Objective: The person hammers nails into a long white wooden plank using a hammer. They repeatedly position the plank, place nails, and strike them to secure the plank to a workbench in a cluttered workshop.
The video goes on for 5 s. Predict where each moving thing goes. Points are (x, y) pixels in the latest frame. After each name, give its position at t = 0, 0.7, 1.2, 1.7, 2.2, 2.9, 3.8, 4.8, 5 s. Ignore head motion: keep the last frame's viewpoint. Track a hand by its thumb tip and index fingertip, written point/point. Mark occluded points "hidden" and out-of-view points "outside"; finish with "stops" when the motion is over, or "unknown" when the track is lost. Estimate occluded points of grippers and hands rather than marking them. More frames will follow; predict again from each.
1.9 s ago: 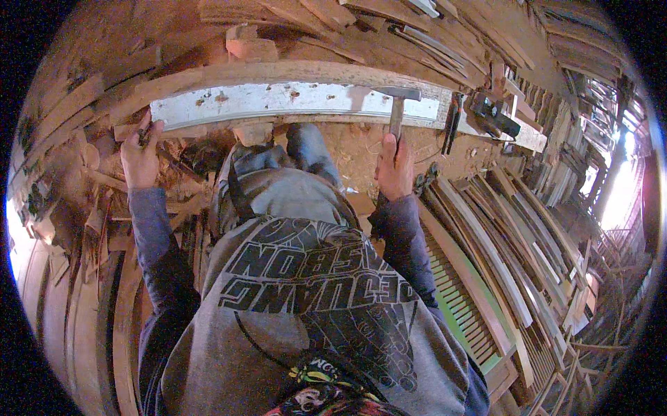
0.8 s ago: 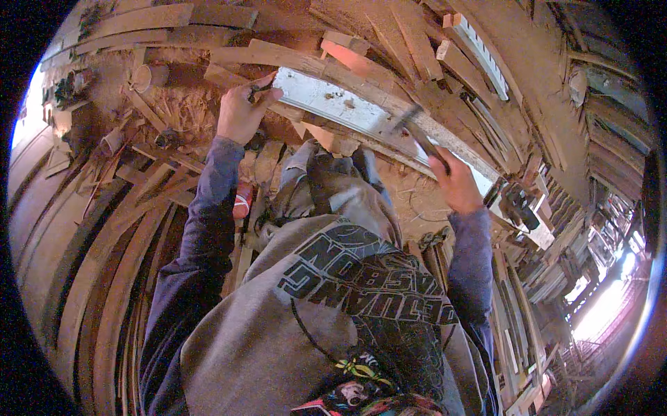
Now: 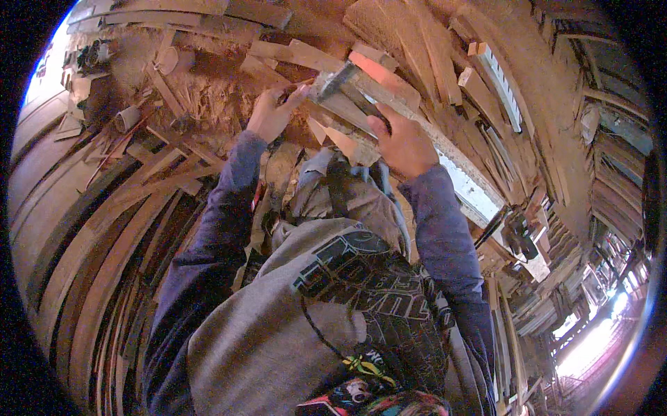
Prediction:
claw hammer with wooden handle: (360, 100) (394, 120) (422, 147) (355, 115) (482, 223) (491, 205) (495, 227) (416, 159) (467, 216)
long white-painted wooden plank: (411, 137) (412, 136) (416, 140) (417, 150) (404, 149) (393, 139) (425, 156) stops
small bunch of dark nails: (290, 94) (291, 95) (292, 97) (272, 93) (277, 82) hidden (309, 111) (318, 93) (327, 98)
left hand: (301, 94)/(302, 86) (300, 114)/(300, 85) (310, 99)/(310, 86) (288, 102)/(289, 83) (293, 86)/(287, 78) (305, 63)/(292, 54) (332, 112)/(322, 96) (334, 96)/(322, 90) (346, 105)/(333, 92)
right hand: (380, 125)/(388, 116) (394, 137)/(403, 129) (426, 166)/(434, 156) (365, 137)/(369, 124) (479, 236)/(478, 232) (486, 202)/(481, 204) (495, 233)/(490, 235) (423, 174)/(422, 171) (467, 222)/(465, 221)

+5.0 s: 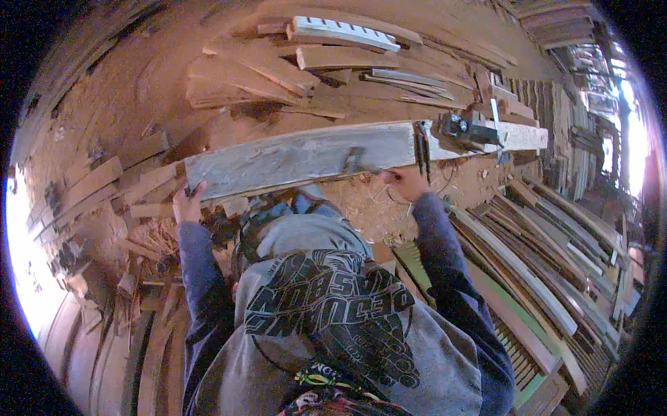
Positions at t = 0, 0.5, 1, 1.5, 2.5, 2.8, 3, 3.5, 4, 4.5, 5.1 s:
claw hammer with wooden handle: (379, 171) (427, 138) (416, 167) (426, 170) (422, 157) (407, 159) (425, 156) (407, 163) (413, 141) (429, 153) (423, 152)
long white-painted wooden plank: (302, 157) (301, 157) (303, 153) (299, 154) (293, 158) (289, 157) (289, 158) (289, 157) (294, 161) (298, 158) (282, 162)
small bunch of dark nails: (190, 190) hidden hidden hidden hidden hidden hidden hidden (171, 178) (174, 202) (163, 206)
left hand: (202, 184)/(193, 181) (197, 181)/(177, 166) (197, 185)/(182, 173) (195, 188)/(178, 175) (192, 188)/(180, 177) (192, 188)/(175, 176) (193, 191)/(178, 178) (197, 190)/(184, 174) (184, 172)/(173, 166) (184, 189)/(175, 188) (174, 194)/(165, 192)
right hand: (380, 177)/(385, 175) (420, 137)/(420, 142) (415, 174)/(409, 177) (419, 174)/(408, 177) (417, 154)/(412, 163) (407, 155)/(405, 163) (418, 155)/(409, 166) (404, 161)/(403, 173) (413, 133)/(407, 130) (427, 142)/(418, 139) (420, 146)/(415, 148)

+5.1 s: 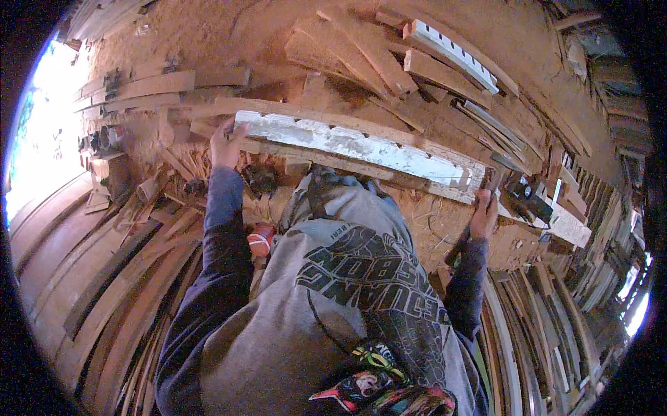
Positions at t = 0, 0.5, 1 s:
claw hammer with wooden handle: (487, 198) (441, 182) (332, 149)
left hand: (246, 127)/(237, 122) (255, 129)/(247, 125) (259, 133)/(254, 122)
right hand: (487, 192)/(481, 191) (447, 195)/(448, 198) (342, 162)/(350, 160)

